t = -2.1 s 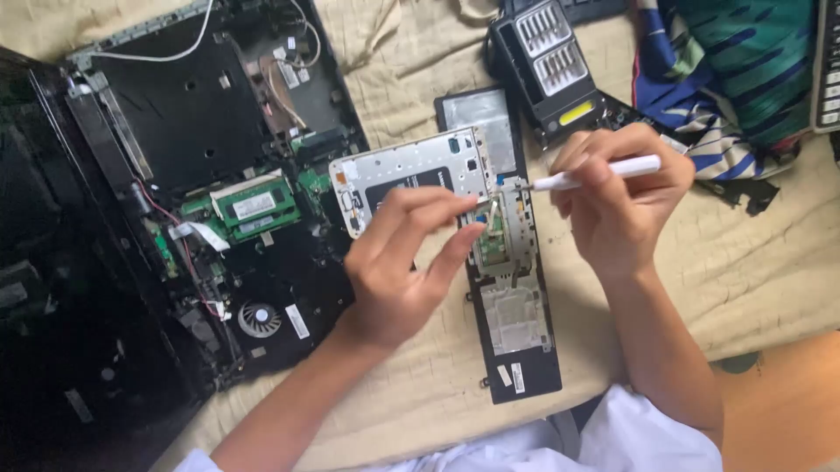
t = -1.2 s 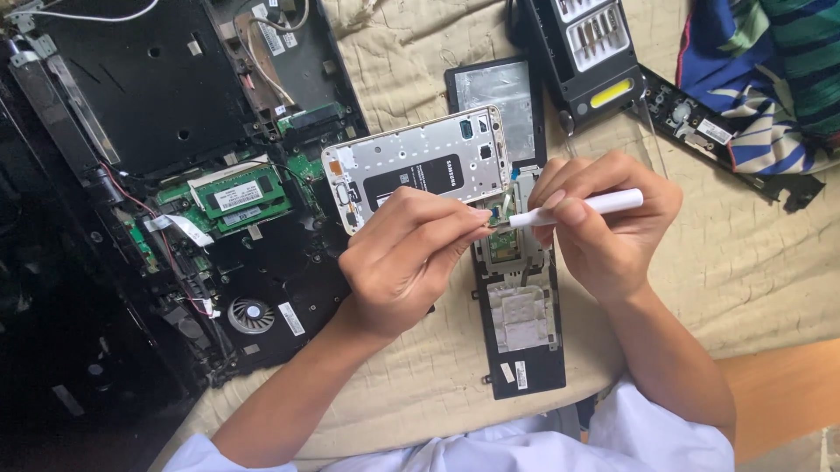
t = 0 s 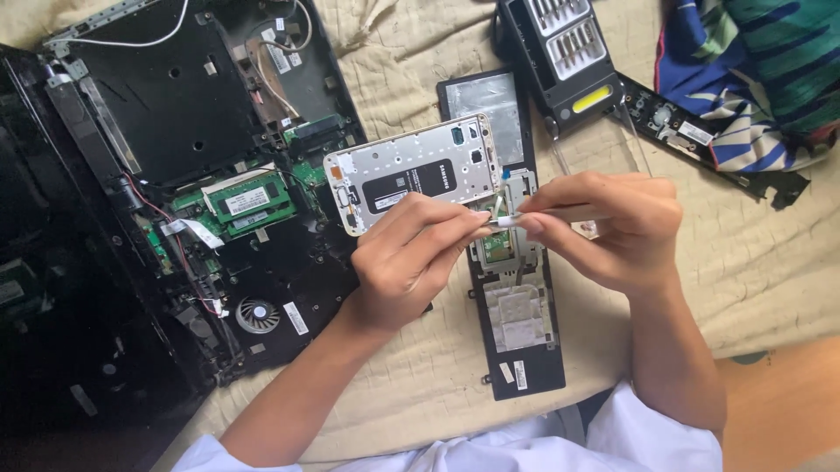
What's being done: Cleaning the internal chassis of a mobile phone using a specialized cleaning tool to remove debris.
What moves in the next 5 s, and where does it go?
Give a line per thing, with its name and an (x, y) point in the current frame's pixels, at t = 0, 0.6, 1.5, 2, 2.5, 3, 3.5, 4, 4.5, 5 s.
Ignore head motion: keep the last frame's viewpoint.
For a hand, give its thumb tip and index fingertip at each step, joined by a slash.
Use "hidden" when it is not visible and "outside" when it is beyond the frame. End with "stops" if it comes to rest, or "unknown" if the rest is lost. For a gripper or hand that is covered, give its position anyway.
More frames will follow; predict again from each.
silver Samsung phone chassis: (412, 174) (412, 174) (422, 169) (429, 160) stops
white pen-shaped precision tool: (558, 216) (543, 181) (419, 161) hidden hidden hidden hidden hidden hidden hidden
left hand: (481, 227)/(482, 216) (464, 254)/(400, 100) (383, 221)/(347, 149) (381, 218)/(344, 149) (383, 218)/(343, 146) (383, 219)/(344, 147) (377, 216)/(347, 144) stops
right hand: (521, 223)/(532, 209) (509, 186)/(525, 183) (386, 166)/(377, 156) (355, 205)/(364, 190) (356, 202)/(366, 191) (359, 205)/(366, 193) (360, 200)/(371, 197) (376, 209)/(336, 181) (358, 207)/(347, 182) (351, 200)/(350, 178)

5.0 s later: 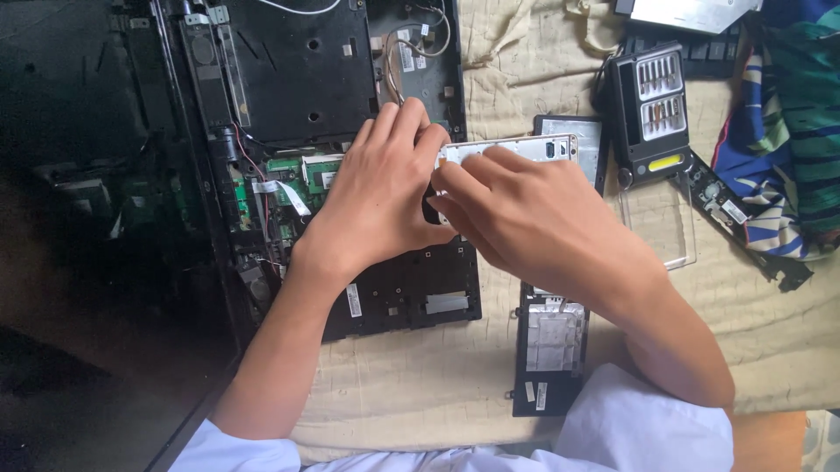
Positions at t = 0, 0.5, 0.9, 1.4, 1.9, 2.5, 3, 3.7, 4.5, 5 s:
silver Samsung phone chassis: (505, 181) (505, 180) (504, 179) (507, 179) (508, 179) (507, 179) (505, 180) (508, 182) (508, 179) (503, 164)
left hand: (440, 215)/(437, 150) (437, 219)/(434, 148) (440, 216)/(436, 148) (444, 210)/(437, 146) (441, 214)/(436, 149) (442, 217)/(435, 151) (442, 220)/(437, 149) (439, 222)/(438, 152) (441, 211)/(436, 152) (445, 209)/(446, 125)
right hand: (447, 198)/(455, 179) (445, 187)/(463, 182) (463, 211)/(451, 191) (448, 207)/(454, 188) (464, 200)/(466, 194) (470, 218)/(470, 208) (465, 215)/(455, 192) (458, 218)/(458, 198) (452, 199)/(452, 184) (458, 212)/(446, 188)

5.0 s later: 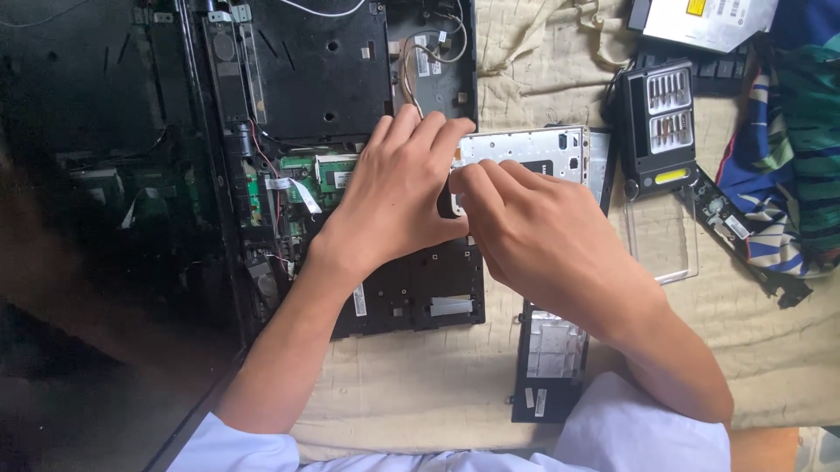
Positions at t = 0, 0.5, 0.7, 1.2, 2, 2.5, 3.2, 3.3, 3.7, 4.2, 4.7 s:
left hand: (461, 211)/(468, 128) (461, 212)/(471, 129) (461, 211)/(471, 128) (460, 209)/(471, 130) (459, 206)/(469, 133) (451, 199)/(471, 131) (451, 196)/(460, 138) (449, 200)/(463, 131) (455, 208)/(462, 132) (442, 196)/(463, 134) (455, 209)/(461, 131)
right hand: (477, 213)/(468, 188) (481, 208)/(481, 196) (478, 207)/(477, 194) (475, 209)/(483, 199) (472, 203)/(471, 193) (459, 192)/(465, 172) (460, 169)/(458, 150) (458, 187)/(462, 165) (480, 223)/(463, 211) (472, 216)/(466, 203) (467, 214)/(453, 190)

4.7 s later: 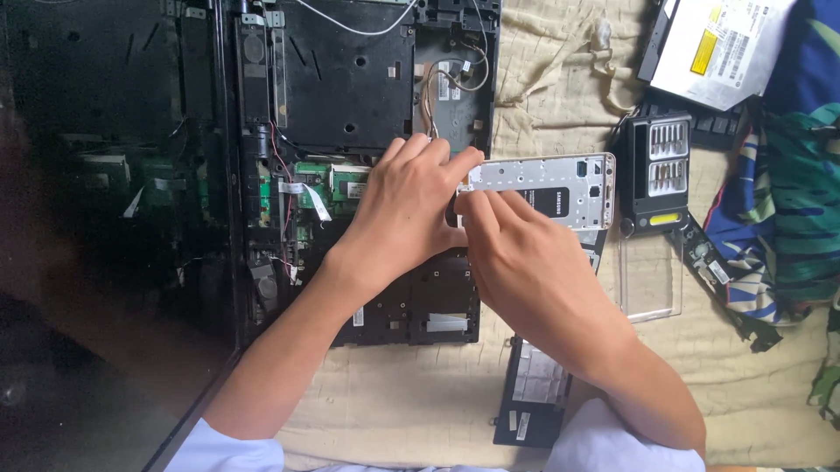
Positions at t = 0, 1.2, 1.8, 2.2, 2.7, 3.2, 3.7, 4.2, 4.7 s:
left hand: (462, 231)/(476, 159) (467, 235)/(476, 160) (461, 217)/(471, 160) (476, 240)/(469, 168) (466, 225)/(476, 170) (453, 211)/(473, 173) (463, 224)/(472, 178) (455, 218)/(473, 175) (455, 225)/(470, 176)
right hand: (478, 237)/(469, 214) (494, 245)/(484, 226) (483, 216)/(489, 220) (485, 222)/(488, 194) (493, 237)/(492, 227) (482, 214)/(492, 219) (482, 245)/(473, 220) (485, 244)/(483, 234) (484, 251)/(480, 239)

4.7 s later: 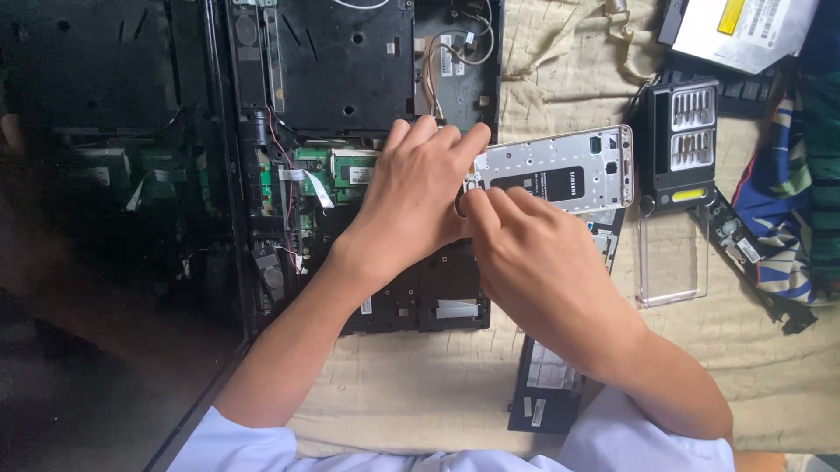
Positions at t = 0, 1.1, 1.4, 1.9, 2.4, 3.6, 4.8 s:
left hand: (458, 207)/(472, 154) (461, 200)/(473, 151) (452, 199)/(472, 153) (463, 212)/(471, 152) (460, 197)/(469, 149) (477, 208)/(471, 156) (481, 215)/(472, 153)
right hand: (488, 233)/(483, 220) (490, 233)/(480, 213) (486, 228)/(477, 206) (493, 226)/(481, 201) (482, 205)/(482, 179) (480, 208)/(484, 172) (491, 199)/(499, 191)

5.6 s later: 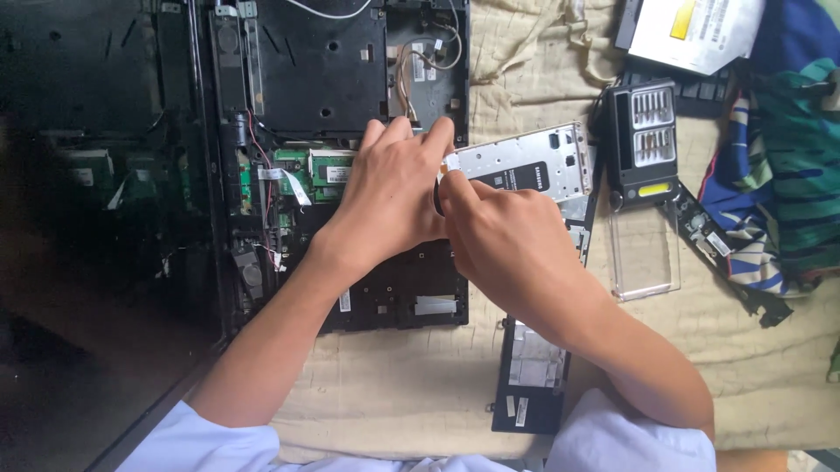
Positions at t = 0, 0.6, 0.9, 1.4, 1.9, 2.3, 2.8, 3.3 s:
silver Samsung phone chassis: (516, 172) (511, 171) (507, 171) (512, 178) (495, 183) (503, 178) (498, 182) (500, 184)
white pen-shaped precision tool: hidden hidden hidden (726, 141) (696, 125) (684, 133) (652, 147) (645, 141)
left hand: (447, 208)/(441, 154) (444, 204)/(440, 159) (467, 235)/(440, 158) (492, 194)/(469, 128) (465, 241)/(478, 151) (467, 233)/(483, 135) (458, 247)/(474, 142) (461, 248)/(475, 151)
right hand: (462, 214)/(459, 196) (452, 207)/(455, 190) (488, 203)/(476, 178) (683, 136)/(686, 112) (674, 118)/(680, 139) (652, 135)/(662, 108) (651, 168)/(648, 138) (641, 153)/(644, 129)

